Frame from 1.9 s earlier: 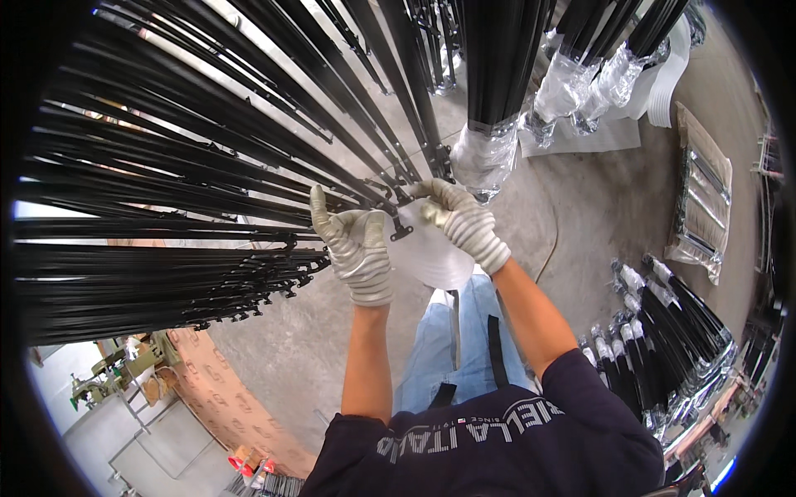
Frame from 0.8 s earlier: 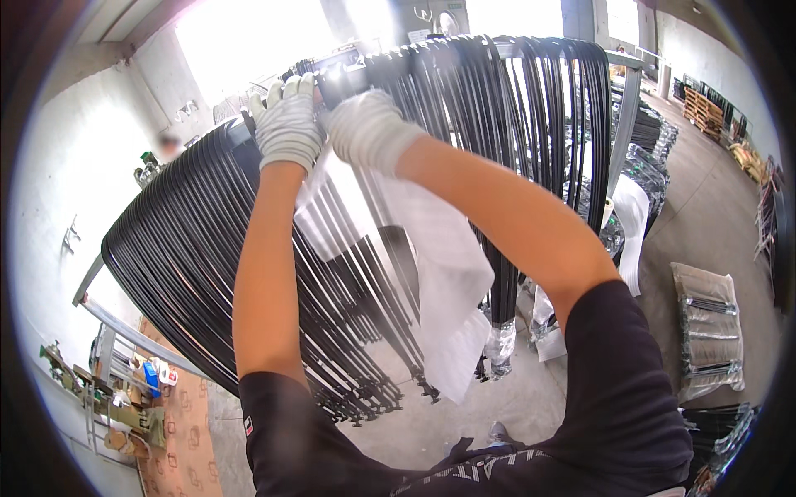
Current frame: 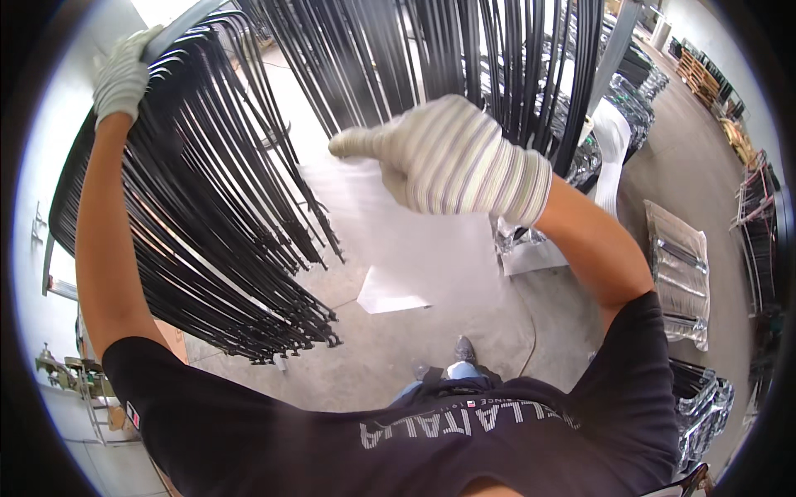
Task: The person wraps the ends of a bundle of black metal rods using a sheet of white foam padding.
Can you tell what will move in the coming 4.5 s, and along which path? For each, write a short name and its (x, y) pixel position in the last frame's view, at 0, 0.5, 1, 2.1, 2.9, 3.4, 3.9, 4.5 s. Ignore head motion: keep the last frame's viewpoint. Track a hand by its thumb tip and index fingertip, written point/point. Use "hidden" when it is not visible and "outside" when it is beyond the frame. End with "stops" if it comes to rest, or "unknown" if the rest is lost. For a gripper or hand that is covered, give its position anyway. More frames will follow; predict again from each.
white foam sheet: (404, 242) (403, 350) (405, 328) (409, 324) (388, 324) (406, 316) (425, 315) (426, 315)
bundle of black metal rods: (361, 68) (361, 68) (361, 68) (375, 197) (336, 211) (334, 214) (342, 223) (334, 228)
large row of black metal rods: (193, 217) (241, 280) stops
left hand: (116, 62)/(143, 27) (384, 285)/(378, 251) (388, 360)/(389, 360) (394, 290)/(396, 277) (381, 295)/(389, 288) (386, 287)/(394, 275) (394, 301)/(396, 274) (375, 292)/(382, 282)
right hand: (392, 165)/(358, 146) (439, 332)/(435, 330) (454, 343)/(454, 342) (428, 284)/(419, 286) (404, 282)/(403, 279) (408, 277)/(405, 277) (403, 275)/(401, 273) (392, 280)/(394, 276)

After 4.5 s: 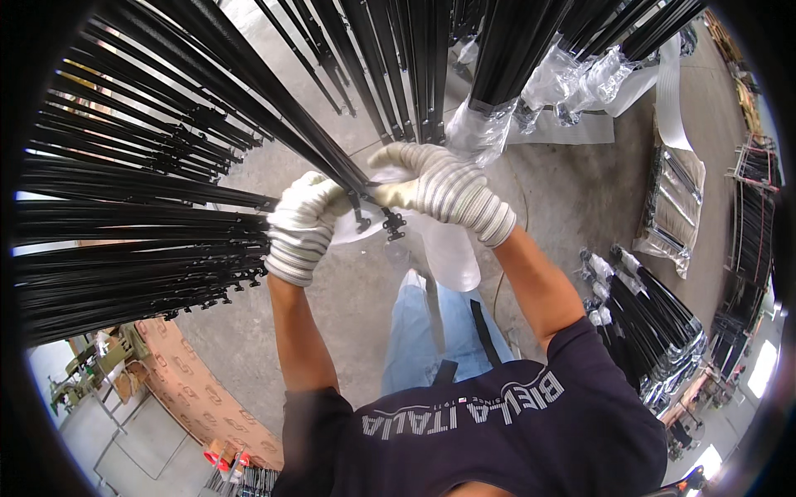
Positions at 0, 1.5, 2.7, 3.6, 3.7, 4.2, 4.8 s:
white foam sheet: (435, 245) (389, 239) (397, 242) (440, 243) (442, 245) (419, 201) (404, 195)
bundle of black metal rods: (261, 99) (251, 107) (299, 98) (292, 98) (300, 101) (272, 118) (238, 152)
left hand: (344, 201)/(355, 185) (335, 148)/(370, 168) (361, 176)/(380, 167) (378, 169)/(389, 160) (379, 178)/(382, 164) (311, 181)/(368, 158) (353, 241)/(368, 183)
right hand: (373, 184)/(376, 173) (406, 223)/(397, 211) (411, 215)/(415, 209) (442, 202)/(439, 185) (439, 205)/(433, 186) (415, 178)/(410, 163) (403, 158)/(392, 158)

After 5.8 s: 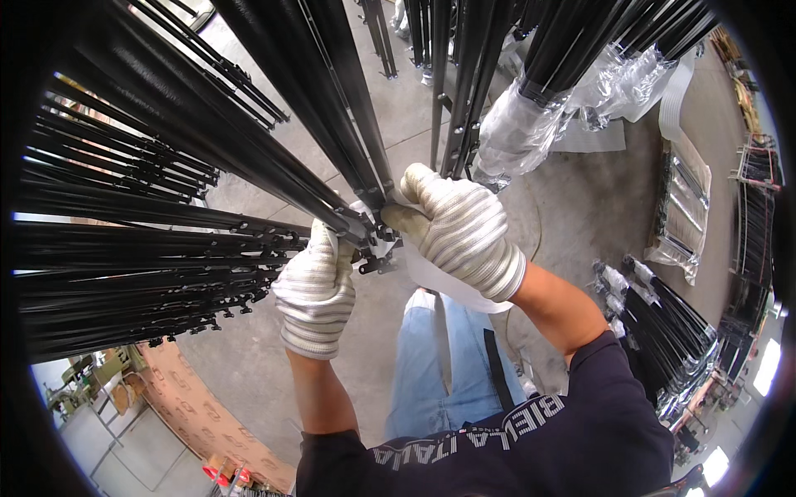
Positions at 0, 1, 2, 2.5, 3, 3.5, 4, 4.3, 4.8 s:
white foam sheet: (429, 273) (427, 263) (359, 258) (347, 294) (359, 285) (385, 242) (380, 206) (366, 198) (353, 221)
bundle of black metal rods: (267, 124) (278, 113) (241, 52) (242, 90) (253, 67) (228, 66) (279, 33) (280, 29) (243, 49)
left hand: (335, 244)/(330, 205) (332, 226)/(316, 220) (276, 177)/(263, 154) (347, 115)/(345, 105) (259, 221)/(255, 200) (380, 279)/(381, 210) (338, 97)/(382, 103) (336, 112)/(339, 101) (300, 100)/(303, 91)
right hand: (393, 209)/(413, 202) (420, 248)/(410, 190) (373, 142)/(341, 102) (328, 198)/(305, 170) (370, 189)/(374, 175) (420, 207)/(420, 167) (454, 79)/(435, 65) (416, 84)/(426, 51) (404, 160)/(376, 120)

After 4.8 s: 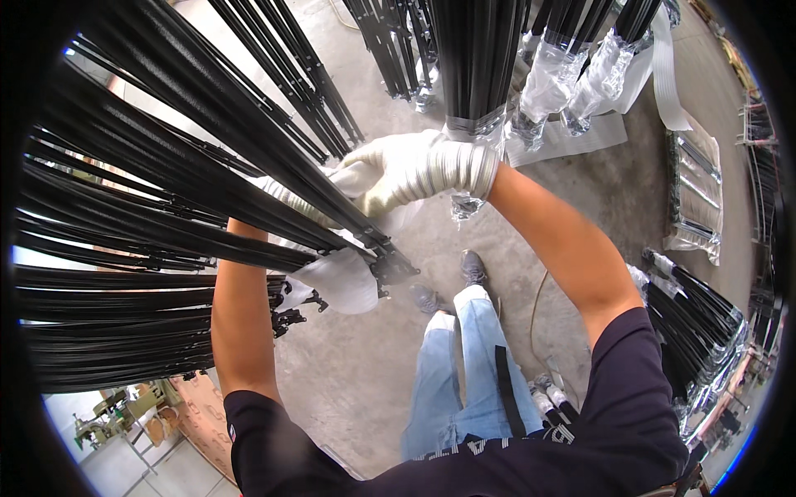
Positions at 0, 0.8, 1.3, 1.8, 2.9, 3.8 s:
white foam sheet: (342, 267) (344, 261) (354, 220) (302, 195) (367, 261) (421, 279)
bundle of black metal rods: (224, 137) (220, 155) (228, 148) (186, 194) (213, 153) (297, 111)
left hand: (285, 166)/(288, 155) (296, 189)/(302, 177) (345, 234)/(328, 192) (311, 282)/(321, 244) (426, 292)/(376, 235) (421, 198)/(419, 171)
right hand: (366, 216)/(345, 179) (353, 200)/(360, 182) (405, 179)/(405, 130) (353, 252)/(311, 222) (404, 294)/(404, 273) (428, 264)/(434, 241)

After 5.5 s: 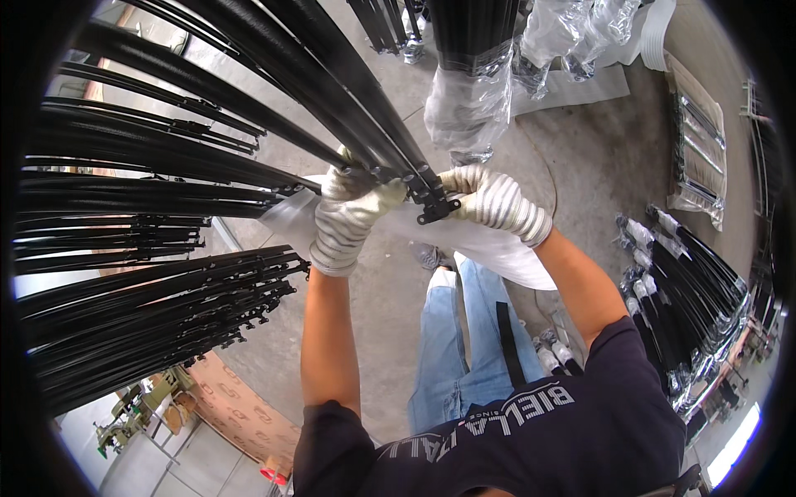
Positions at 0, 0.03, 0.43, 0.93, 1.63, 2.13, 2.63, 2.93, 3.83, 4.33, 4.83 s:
white foam sheet: (442, 236) (441, 236) (445, 231) (445, 228) (459, 236) (451, 235) (467, 222) (510, 222) (552, 259) (547, 348) (503, 335)
bundle of black metal rods: (274, 106) (272, 107) (286, 99) (295, 98) (290, 102) (298, 107) (324, 83) (341, 72) (281, 81) (186, 126) (261, 99)
left hand: (393, 177)/(389, 154) (393, 176)/(388, 153) (380, 174)/(389, 161) (397, 190)/(390, 170) (438, 204)/(417, 152) (417, 177)/(424, 164) (408, 167)/(417, 147) (420, 158)/(433, 107) (442, 145)/(387, 113) (417, 296)/(372, 282) (458, 224)/(391, 212)
right hand: (433, 221)/(419, 195) (435, 223)/(419, 196) (423, 209)/(413, 193) (428, 216)/(421, 201) (441, 218)/(430, 195) (448, 215)/(437, 177) (481, 191)/(450, 164) (484, 191)/(463, 173) (520, 135)/(516, 138) (433, 254)/(412, 245) (397, 257)/(385, 234)

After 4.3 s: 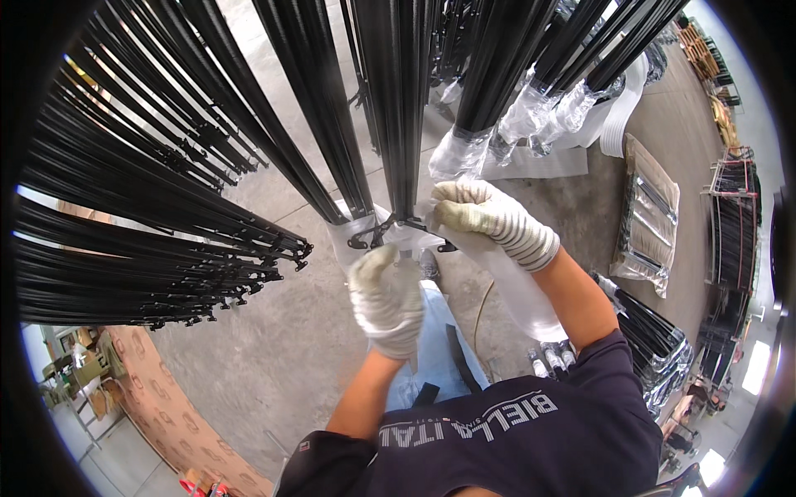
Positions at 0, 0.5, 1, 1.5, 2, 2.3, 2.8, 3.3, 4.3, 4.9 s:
white foam sheet: (498, 267) (473, 266) (447, 265) (456, 248) (456, 283) (396, 285) (351, 312) (288, 258) (389, 228) (394, 230)
bundle of black metal rods: (336, 112) (335, 115) (335, 119) (365, 97) (386, 90) (337, 85) (281, 95) (261, 99) (314, 81) (323, 94)
left hand: (416, 258)/(395, 240) (435, 236)/(389, 221) (403, 225)/(348, 206) (405, 226)/(370, 198) (405, 243)/(387, 203) (375, 259)/(377, 235) (301, 271)/(303, 242) (245, 218)/(244, 205) (385, 143)/(400, 146) (279, 176)/(357, 149)
right hand: (449, 210)/(433, 212) (426, 214)/(414, 210) (419, 201)/(421, 206) (453, 183)/(442, 173) (410, 200)/(413, 189) (374, 189)/(388, 142) (332, 206)/(284, 185) (325, 229)/(273, 192) (413, 163)/(385, 153) (401, 173)/(393, 180)

